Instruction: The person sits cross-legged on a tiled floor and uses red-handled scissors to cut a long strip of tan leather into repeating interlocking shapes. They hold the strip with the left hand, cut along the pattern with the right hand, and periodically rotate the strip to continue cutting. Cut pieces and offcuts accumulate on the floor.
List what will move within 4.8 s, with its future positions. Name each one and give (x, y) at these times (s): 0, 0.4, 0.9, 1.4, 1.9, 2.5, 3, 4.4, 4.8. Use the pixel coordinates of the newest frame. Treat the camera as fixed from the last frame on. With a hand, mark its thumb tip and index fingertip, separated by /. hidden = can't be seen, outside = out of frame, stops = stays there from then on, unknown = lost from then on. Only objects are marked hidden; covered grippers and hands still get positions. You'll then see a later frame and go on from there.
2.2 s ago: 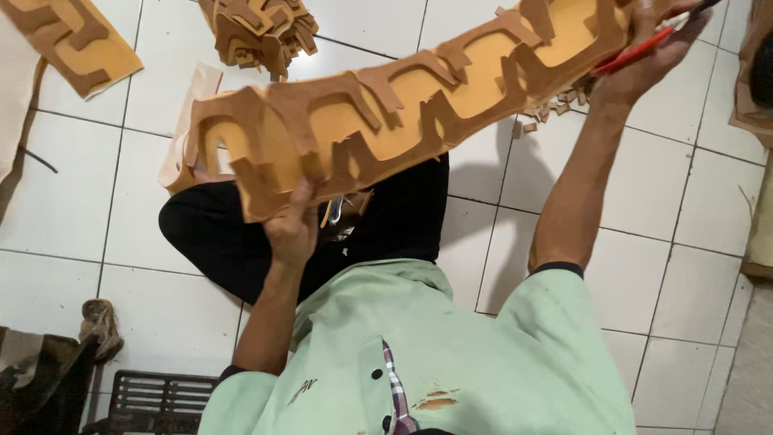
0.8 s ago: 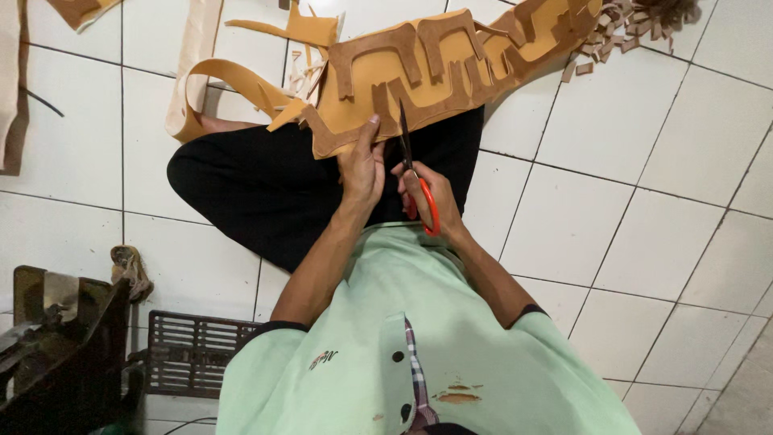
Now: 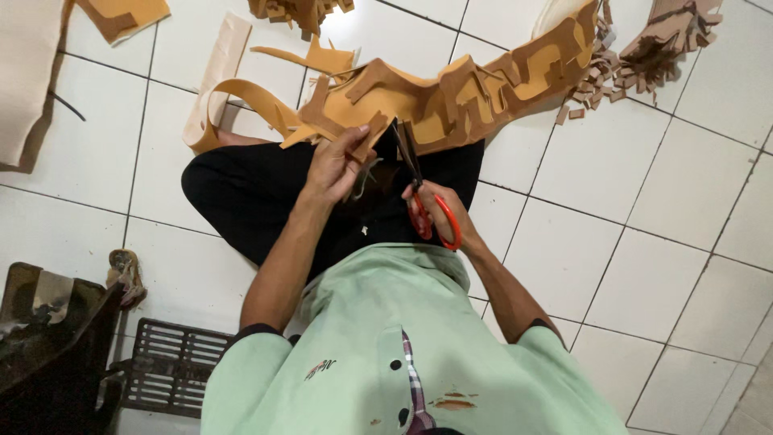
red-handled scissors: (419, 187) (434, 174) (444, 171) (426, 189) (423, 201) (407, 207) (408, 210) (436, 174) (420, 163)
long tan patterned leather strip: (459, 99) (465, 102) (474, 110) (473, 107) (457, 101) (445, 112) (458, 107) (453, 111) (453, 112)
left hand: (361, 132)/(364, 123) (367, 134)/(370, 117) (367, 144)/(367, 125) (369, 144)/(369, 117) (340, 116)/(343, 103) (345, 147)/(335, 108) (341, 150)/(344, 121) (350, 179)/(355, 150) (352, 189)/(348, 173)
right hand: (420, 183)/(408, 199) (430, 173)/(430, 192) (434, 179)/(450, 190) (412, 179)/(408, 197) (414, 199)/(409, 209) (400, 202)/(389, 210) (408, 206)/(394, 214) (430, 185)/(439, 186) (412, 175)/(421, 170)

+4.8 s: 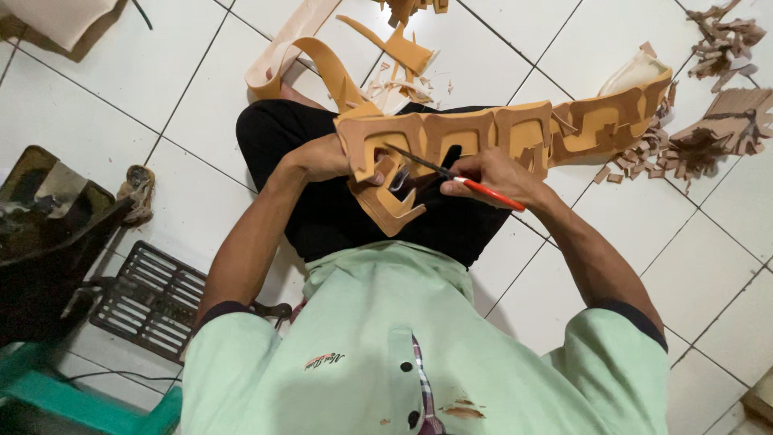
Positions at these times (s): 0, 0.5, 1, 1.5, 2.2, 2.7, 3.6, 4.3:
red-handled scissors: (455, 178) (448, 181) (448, 167) (416, 163) (438, 165) (445, 170) (420, 185) (424, 184)
U-shaped tan leather piece: hidden hidden (321, 118) (339, 92) (340, 97) (344, 98) (376, 126) (387, 144)
left hand: (383, 181)/(383, 165) (371, 184)/(380, 164) (343, 135)/(342, 115) (372, 103)/(374, 92) (377, 135)/(374, 118) (367, 125)/(366, 110) (387, 135)/(389, 127) (385, 121)/(385, 100)
right hand: (446, 187)/(452, 184) (441, 188)/(451, 193) (440, 170)/(437, 180) (409, 165)/(399, 171) (416, 181)/(444, 157) (432, 178)/(428, 176) (413, 193)/(405, 183) (412, 185)/(405, 184)

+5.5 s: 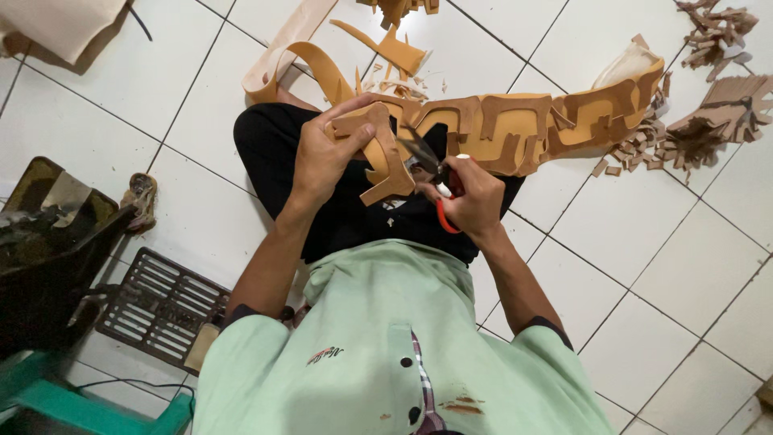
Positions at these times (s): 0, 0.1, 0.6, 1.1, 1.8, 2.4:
red-handled scissors: (440, 175) (442, 173) (467, 173) (460, 205) (423, 218) (421, 196)
left hand: (376, 130)/(375, 100) (376, 128)/(372, 98) (380, 119)/(375, 93) (397, 60)/(391, 70) (385, 111)/(386, 111) (391, 129)/(389, 130)
right hand: (422, 181)/(445, 166) (423, 181)/(450, 161) (446, 175)/(456, 170) (444, 203)/(444, 207) (417, 218)/(412, 220) (416, 196)/(412, 212)

